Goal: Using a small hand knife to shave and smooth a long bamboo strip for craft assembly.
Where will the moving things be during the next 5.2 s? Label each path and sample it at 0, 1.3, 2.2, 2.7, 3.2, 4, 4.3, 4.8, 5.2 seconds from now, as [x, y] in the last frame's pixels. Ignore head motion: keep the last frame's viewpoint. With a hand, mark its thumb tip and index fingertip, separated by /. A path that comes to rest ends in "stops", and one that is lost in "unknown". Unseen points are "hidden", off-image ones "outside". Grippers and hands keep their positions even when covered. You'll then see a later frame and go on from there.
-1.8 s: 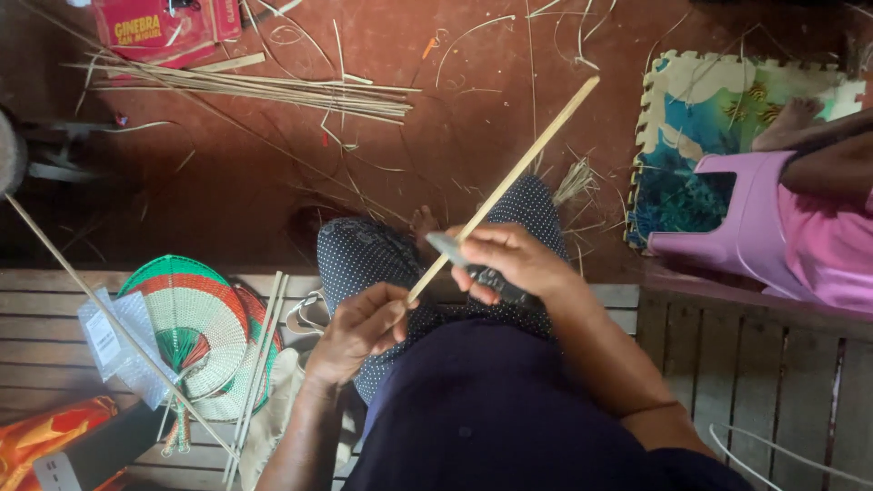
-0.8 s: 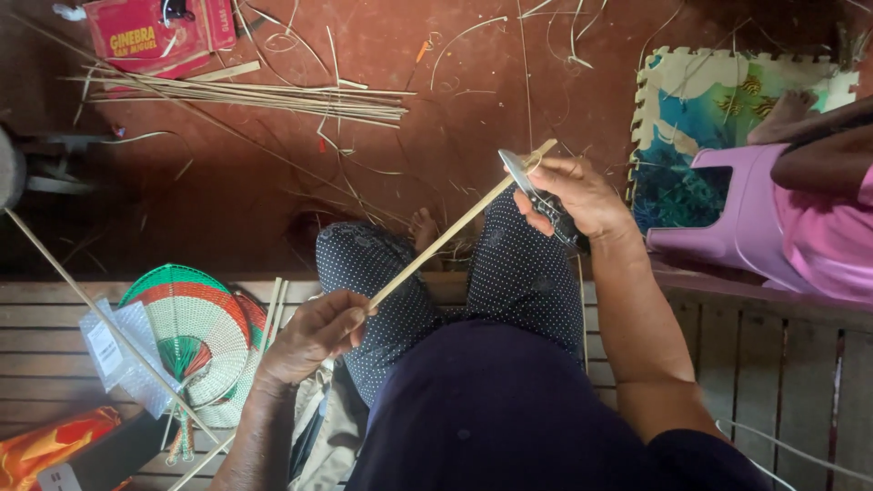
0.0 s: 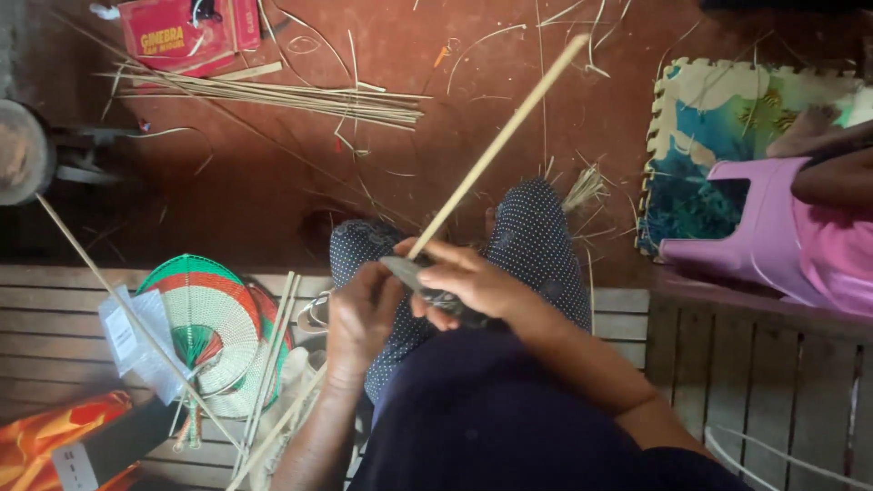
long bamboo strip: [471, 180] [394, 235] [460, 217] [401, 207] [471, 185] [460, 246] [453, 242] [457, 195] [503, 211]
small knife with dark handle: [436, 293] [589, 169] [483, 248] [587, 169] [436, 305] [508, 238] [544, 178] [497, 279] [455, 319]
left hand: [400, 276]/[400, 271] [330, 334]/[335, 335] [385, 321]/[395, 318] [350, 327]/[358, 324] [396, 315]/[413, 296] [382, 353]/[400, 330] [371, 347]/[387, 323] [402, 308]/[408, 293] [422, 325]/[433, 321]
right hand: [425, 276]/[398, 247] [573, 133]/[559, 129] [472, 220]/[465, 239] [589, 122]/[573, 114] [433, 302]/[400, 281] [497, 220]/[476, 218] [539, 153]/[536, 171] [483, 257]/[460, 236] [445, 306]/[428, 304]

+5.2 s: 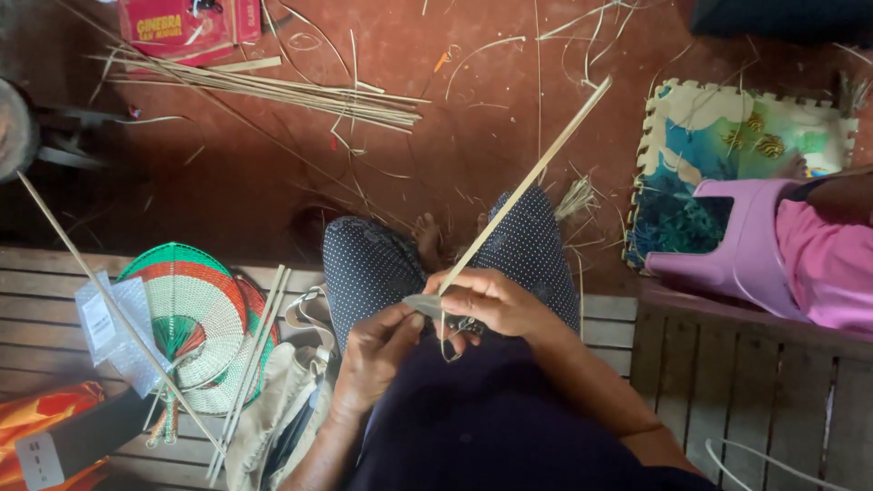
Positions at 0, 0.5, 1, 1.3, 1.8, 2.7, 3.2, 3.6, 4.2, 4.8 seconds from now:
long bamboo strip: [505, 210] [497, 230] [476, 252] [470, 260] [458, 242] [455, 197] [483, 207] [474, 222] [475, 237] [460, 250]
small knife with dark handle: [453, 315] [489, 289] [517, 249] [562, 203] [583, 189] [467, 280] [451, 304] [477, 269] [484, 274] [511, 234]
left hand: [419, 320]/[430, 317] [409, 341]/[418, 320] [395, 350]/[406, 330] [383, 355]/[393, 335] [378, 343]/[380, 322] [400, 302]/[407, 288] [405, 318]/[414, 302] [403, 329]/[411, 308] [396, 346]/[405, 325] [385, 351]/[393, 329]
right hand: [444, 301]/[426, 299] [479, 271]/[457, 269] [502, 236]/[492, 253] [559, 175]/[537, 174] [570, 170]/[563, 150] [455, 265]/[440, 262] [435, 295]/[415, 291] [461, 259]/[438, 251] [469, 257]/[446, 256] [498, 218]/[493, 233]

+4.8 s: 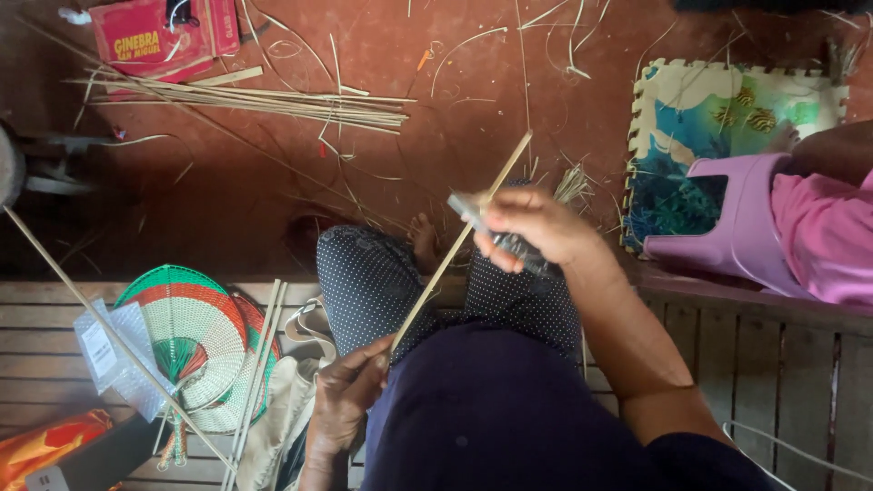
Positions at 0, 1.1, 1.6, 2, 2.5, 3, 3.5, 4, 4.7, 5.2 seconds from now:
long bamboo strip: [453, 252] [466, 214] [451, 238] [418, 199] [472, 196] [452, 243] [462, 189] [470, 207] [473, 205] [458, 186]
small knife with dark handle: [501, 236] [450, 297] [518, 216] [521, 226] [445, 296] [514, 223] [452, 309] [472, 277] [470, 282] [455, 300]
left hand: [385, 360]/[392, 337] [393, 319]/[406, 301] [367, 342]/[379, 321] [351, 307]/[363, 294] [399, 302]/[410, 290] [374, 343]/[386, 328] [391, 295]/[408, 290] [402, 309]/[420, 306] [403, 312]/[414, 306] [398, 299]/[411, 292]
right hand: [486, 221]/[483, 236] [437, 277]/[413, 270] [503, 192]/[504, 211] [503, 195]/[493, 184] [435, 275]/[406, 260] [498, 196]/[489, 219] [439, 288]/[411, 263] [458, 264]/[436, 264] [453, 264]/[438, 272] [441, 286]/[419, 269]

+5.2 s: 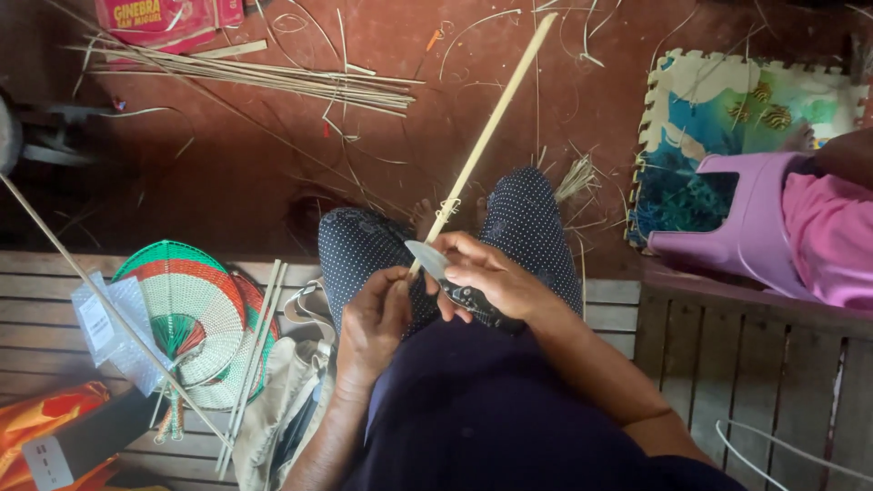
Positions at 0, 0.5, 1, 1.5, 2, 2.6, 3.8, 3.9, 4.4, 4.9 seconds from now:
long bamboo strip: [467, 169] [471, 175] [479, 198] [452, 246] [445, 184] [468, 223] [461, 192] [463, 194] [441, 224] [412, 180]
small knife with dark handle: [458, 286] [444, 296] [453, 286] [527, 210] [446, 290] [476, 260] [439, 276] [450, 268] [502, 202] [514, 209]
left hand: [400, 283]/[413, 276] [403, 288]/[412, 278] [399, 307]/[408, 297] [368, 347]/[381, 339] [370, 299]/[385, 300] [374, 328]/[392, 328] [386, 295]/[391, 284] [385, 300]/[390, 287] [354, 324]/[364, 313] [351, 284]/[361, 278]
right hand: [445, 271]/[422, 253] [429, 284]/[406, 274] [444, 269]/[437, 280] [516, 192]/[506, 211] [439, 280]/[414, 249] [464, 247]/[455, 261] [426, 263]/[400, 250] [436, 250]/[409, 239] [490, 184]/[480, 192] [505, 173]/[484, 182]

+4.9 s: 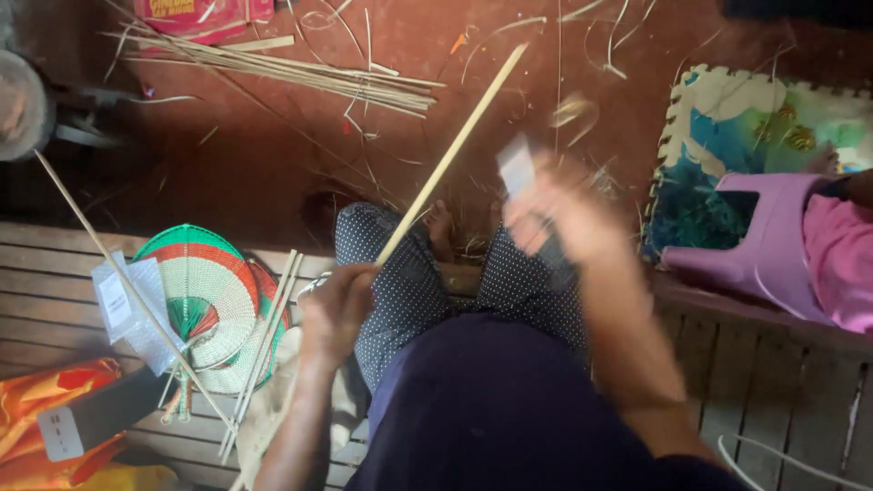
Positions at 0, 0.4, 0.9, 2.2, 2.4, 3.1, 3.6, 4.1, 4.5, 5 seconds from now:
long bamboo strip: [436, 177] [499, 174] [494, 160] [474, 183] [454, 184] [435, 198] [433, 201] [414, 201] [413, 188] [436, 185]
small knife with dark handle: [537, 211] [527, 193] [455, 292] [469, 266] [455, 267] [449, 236] [457, 195] [475, 165] [457, 267] [433, 292]
left hand: [370, 276]/[380, 270] [404, 292]/[414, 284] [411, 291]/[423, 278] [408, 330]/[416, 315] [405, 328]/[411, 323] [391, 350]/[399, 341] [382, 364]/[389, 354] [375, 355]/[380, 349] [394, 299]/[395, 284] [407, 302]/[408, 287]
right hand: [531, 175]/[509, 183] [512, 173]/[506, 177] [443, 277]/[418, 257] [452, 253]/[434, 257] [436, 257]/[422, 267] [432, 228]/[434, 242] [436, 183]/[437, 196] [454, 141]/[445, 142] [443, 245]/[423, 236] [416, 279]/[395, 274]

